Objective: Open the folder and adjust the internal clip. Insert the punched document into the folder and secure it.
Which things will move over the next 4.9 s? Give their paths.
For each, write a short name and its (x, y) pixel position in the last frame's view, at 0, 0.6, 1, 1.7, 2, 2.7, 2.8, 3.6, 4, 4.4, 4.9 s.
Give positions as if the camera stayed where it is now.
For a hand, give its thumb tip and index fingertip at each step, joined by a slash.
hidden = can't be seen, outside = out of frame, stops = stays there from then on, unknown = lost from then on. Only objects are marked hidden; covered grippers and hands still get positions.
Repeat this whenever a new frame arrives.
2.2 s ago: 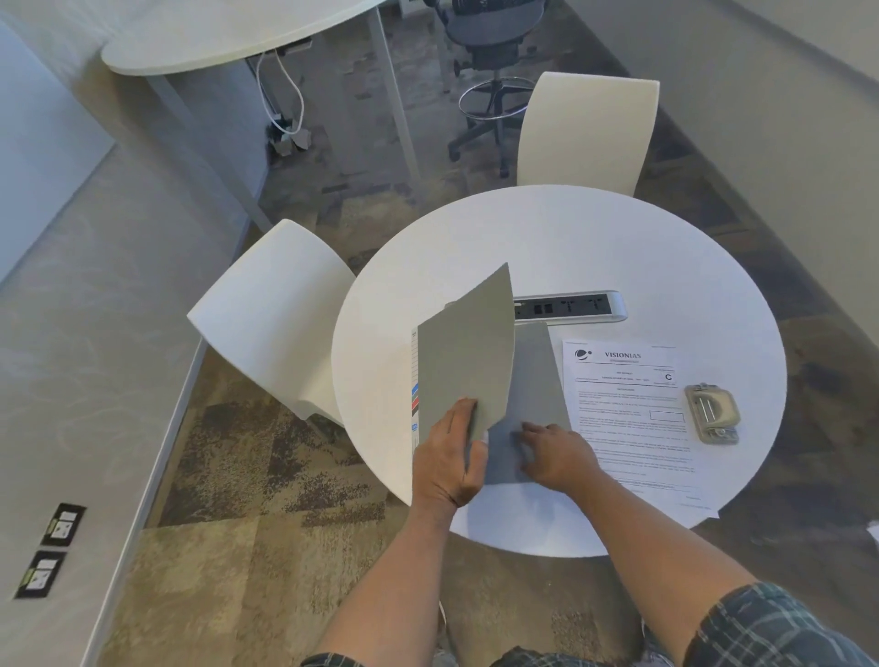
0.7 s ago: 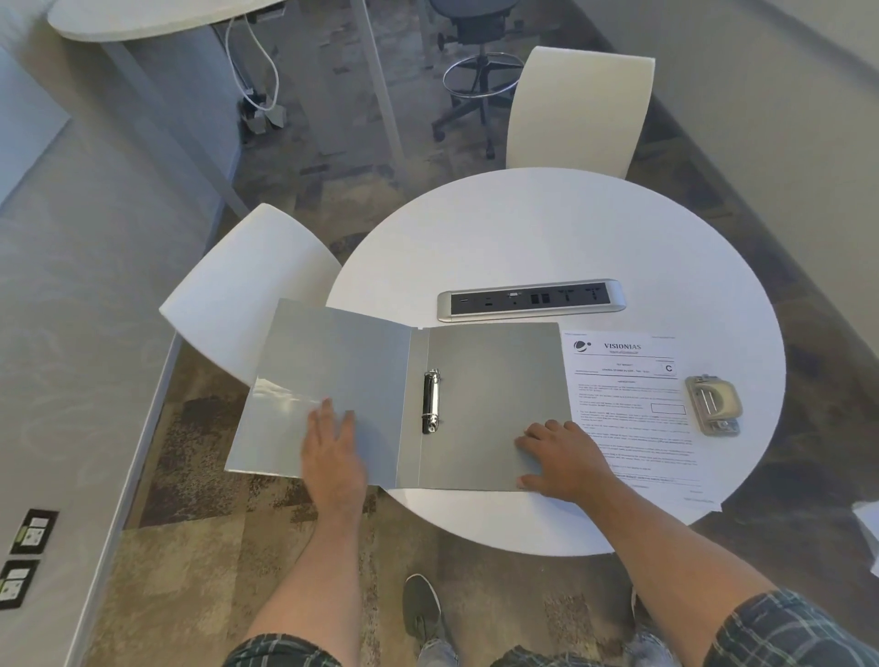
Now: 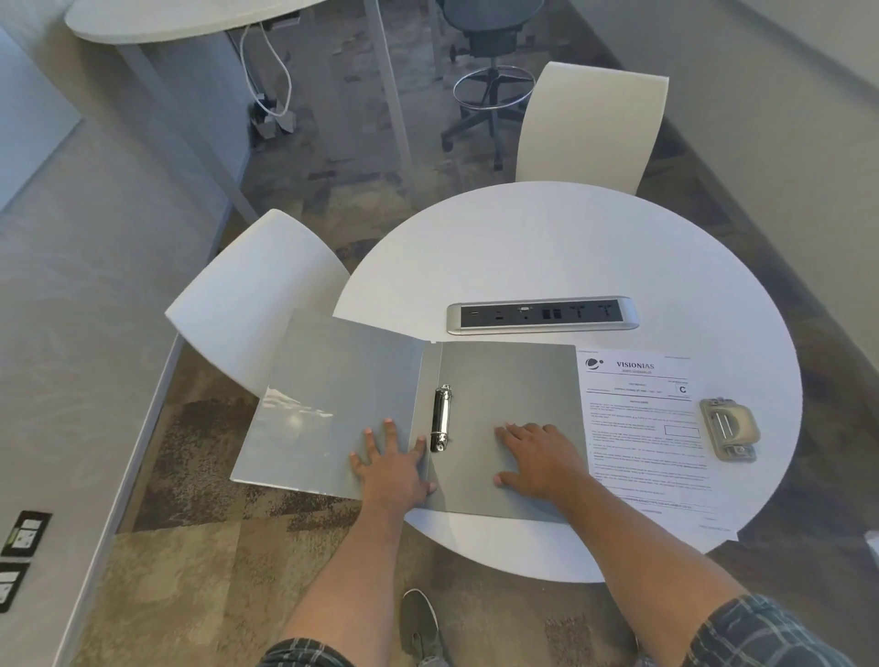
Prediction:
left hand: (432, 482)/(419, 434) (433, 475)/(444, 430) (431, 488)/(435, 445) (436, 487)/(421, 416) (437, 486)/(428, 418) (436, 488)/(426, 421) (438, 486)/(424, 419) (530, 507)/(516, 446) (576, 521)/(580, 460) stops
right hand: (496, 475)/(499, 423) (485, 469)/(458, 435) (469, 461)/(455, 439) (457, 451)/(444, 444) (455, 453)/(451, 438) (473, 463)/(458, 445) (472, 465)/(456, 445) (578, 441)/(577, 416) (652, 467)/(711, 470) (653, 470)/(728, 476) (647, 474)/(697, 473)

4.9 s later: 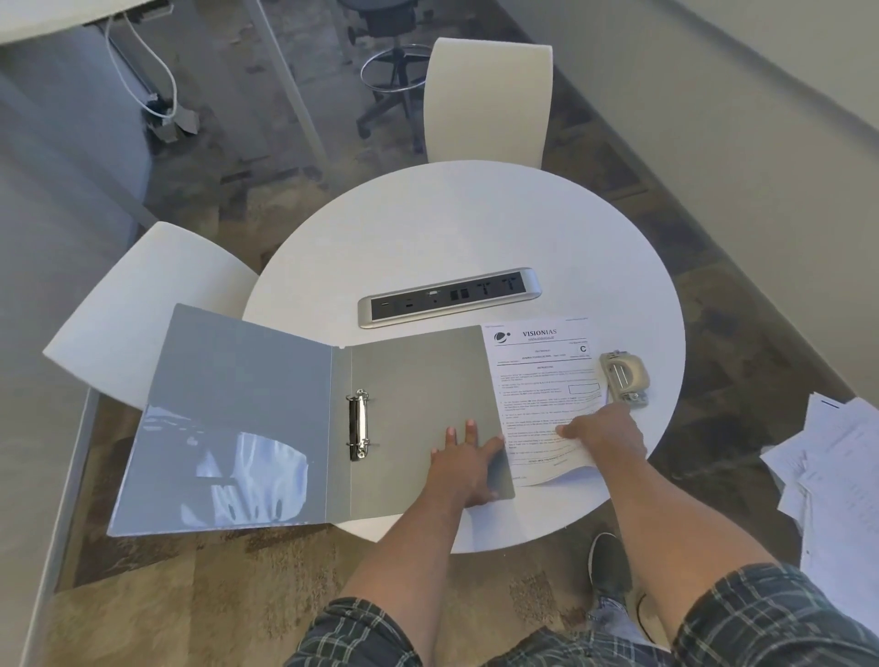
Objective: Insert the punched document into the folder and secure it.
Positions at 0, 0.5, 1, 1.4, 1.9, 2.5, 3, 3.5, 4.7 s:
punched printed document: (548, 397) (541, 392) (541, 365) (533, 325) (447, 389) (414, 404) (411, 406) (416, 406) (421, 408)
left hand: (494, 495)/(499, 435) (494, 495)/(499, 435) (498, 493)/(499, 434) (482, 457)/(484, 436) (398, 410)/(394, 413) (356, 401)/(356, 411) (354, 389)/(346, 397) (360, 394)/(355, 399) (372, 400)/(363, 394)
right hand: (554, 434)/(599, 425) (569, 407)/(577, 402) (583, 357)/(577, 362) (577, 336)/(576, 334) (482, 392)/(483, 387) (450, 406)/(449, 402) (453, 414)/(448, 414) (458, 419)/(446, 411) (461, 412)/(461, 404)

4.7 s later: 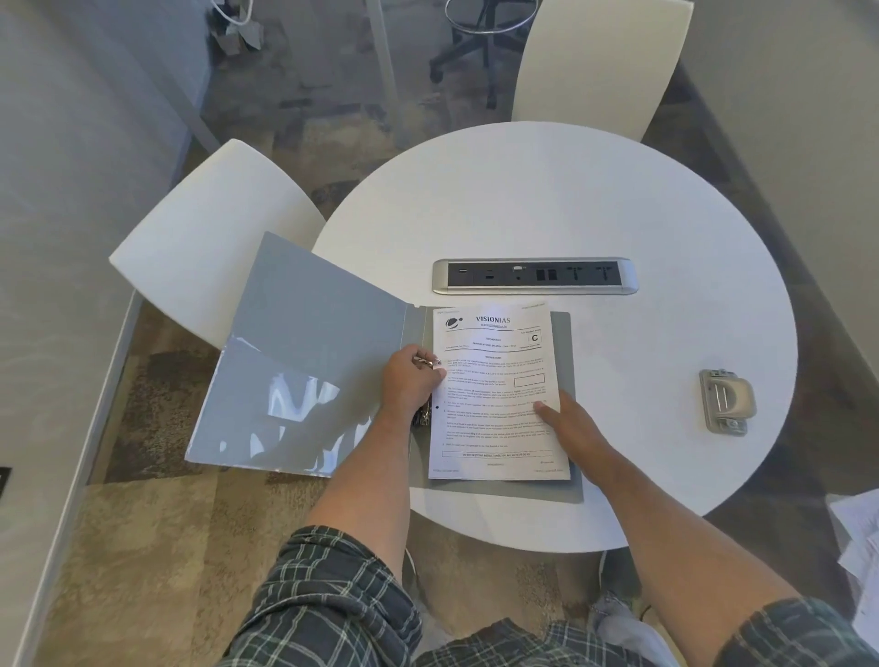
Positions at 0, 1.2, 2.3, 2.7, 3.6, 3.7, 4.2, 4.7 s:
left hand: (443, 373)/(435, 365) (424, 413)/(422, 412) (427, 418)/(429, 418) (432, 384)/(432, 386) (439, 363)/(437, 365) (441, 359)/(436, 360) (434, 365)/(438, 365) (439, 384)/(431, 367)
right hand: (538, 404)/(535, 395) (541, 413)/(539, 407) (540, 415)/(543, 405) (536, 424)/(536, 407) (540, 418)/(543, 410) (543, 418)/(547, 412) (546, 418)/(551, 409) (539, 432)/(559, 398)

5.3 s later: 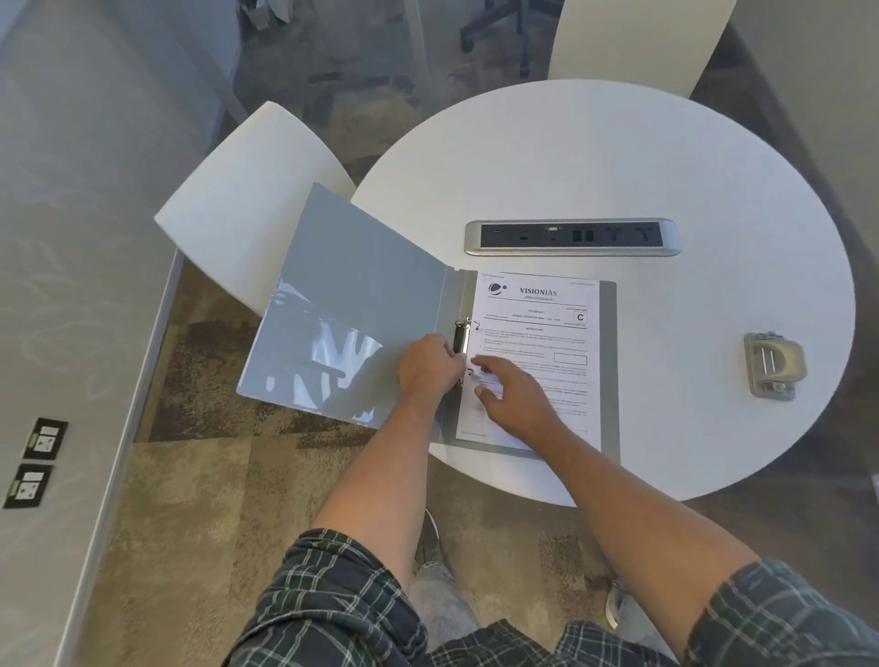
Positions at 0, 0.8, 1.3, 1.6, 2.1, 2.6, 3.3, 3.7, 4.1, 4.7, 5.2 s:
grey ring binder: (448, 353) (448, 353) (448, 353) (451, 354) (450, 352) (450, 352) (470, 369) (471, 370) stops
punched printed document: (532, 358) (531, 361) (531, 359) (531, 359) (531, 359) (531, 359) (550, 367) (549, 365) (538, 372) (539, 368) (534, 366)
left hand: (463, 354)/(454, 360) (454, 370)/(451, 370) (448, 370)/(451, 371) (449, 370)/(449, 367) (457, 371)/(452, 365) (459, 372)/(456, 368) (482, 393)/(481, 391) (485, 391)/(483, 391) (534, 333)/(529, 352) (530, 337)/(535, 345) (535, 340)/(537, 346)
right hand: (478, 389)/(475, 358) (472, 421)/(472, 361) (469, 426)/(472, 361) (466, 428)/(471, 360) (462, 428)/(468, 359) (475, 405)/(470, 359) (571, 387)/(632, 383) (596, 387)/(623, 369) (551, 362)/(563, 358) (536, 366)/(544, 345) (546, 356)/(538, 343)

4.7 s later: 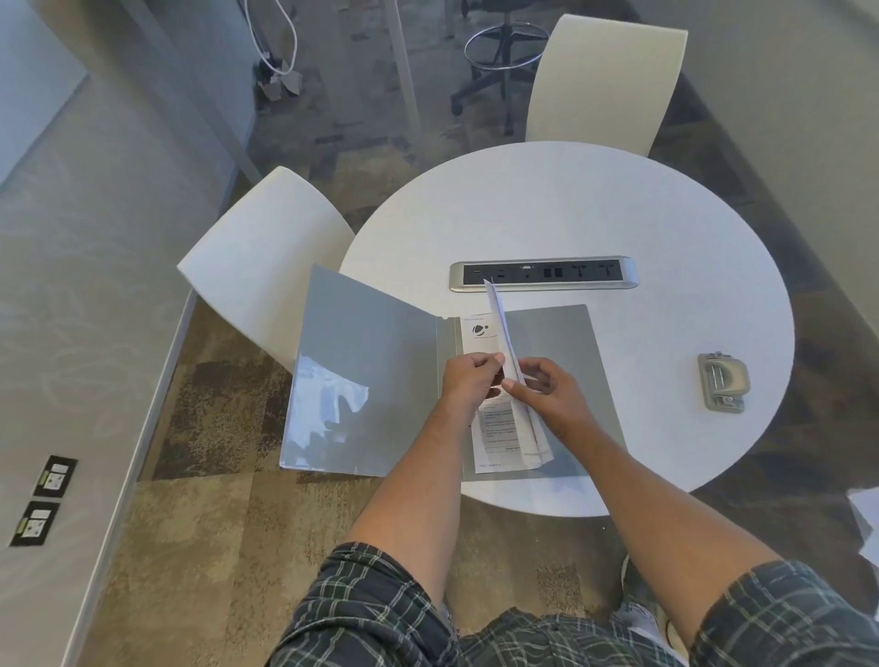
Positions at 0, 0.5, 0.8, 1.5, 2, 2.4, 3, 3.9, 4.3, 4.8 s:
punched printed document: (510, 385) (506, 383) (504, 385) (514, 378) (476, 386) (462, 387) (425, 387) (408, 393) stops
left hand: (502, 359)/(507, 366) (506, 362)/(508, 367) (507, 360)/(509, 363) (481, 365)/(480, 371) (367, 365)/(369, 349) (351, 391)/(350, 383) (419, 330)/(409, 340) (374, 388)/(348, 374) (387, 404)/(353, 406) (381, 394)/(365, 409)
right hand: (504, 382)/(514, 366) (514, 374)/(509, 364) (508, 380)/(510, 361) (534, 375)/(529, 389) (543, 373)/(550, 394) (522, 368)/(521, 378) (429, 382)/(420, 382) (451, 430)/(451, 398) (452, 437)/(451, 402) (453, 439)/(452, 402)

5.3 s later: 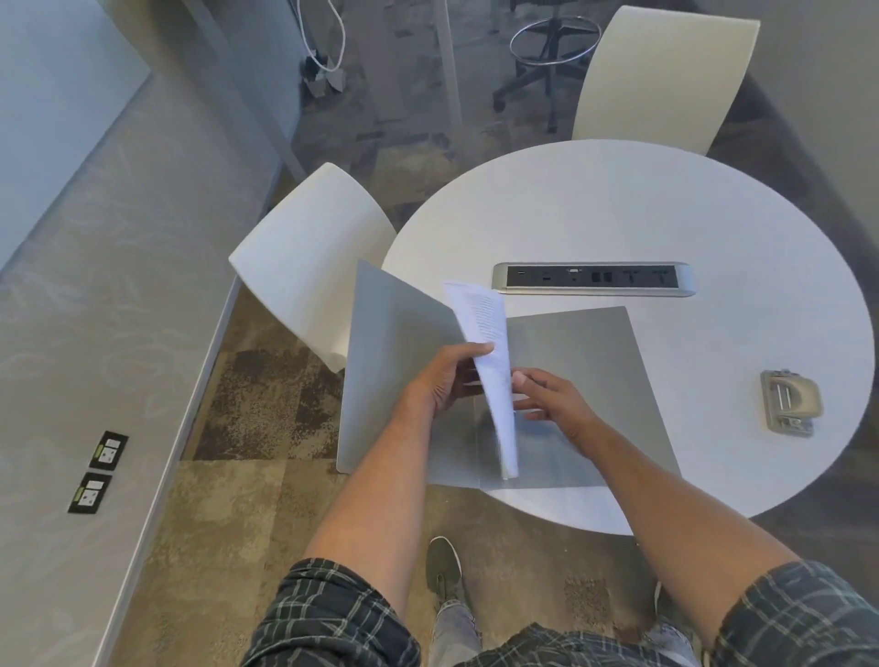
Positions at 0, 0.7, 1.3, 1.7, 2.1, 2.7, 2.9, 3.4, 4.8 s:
punched printed document: (492, 374) (572, 389) stops
left hand: (496, 352)/(503, 360) (503, 396)/(492, 386) (500, 404)/(503, 399) (503, 405)/(499, 407) (509, 409)/(500, 407) (503, 408)/(502, 406) (498, 409)/(500, 406) (517, 409)/(511, 412) (514, 422)/(506, 416)
right hand: (513, 375)/(506, 376) (618, 393)/(613, 387) (554, 421)/(536, 390) (553, 437)/(527, 406) (553, 436)/(527, 406) (552, 436)/(528, 406) (553, 439)/(528, 407) (552, 438)/(531, 394) (518, 426)/(517, 394)

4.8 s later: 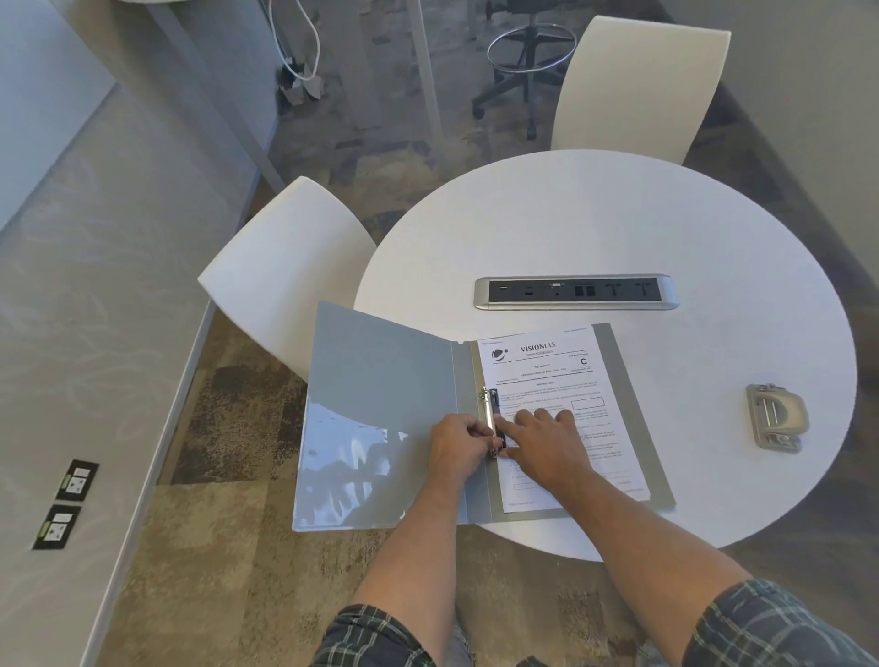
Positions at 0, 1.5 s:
left hand: (500, 446)/(491, 440) (453, 374)/(441, 354)

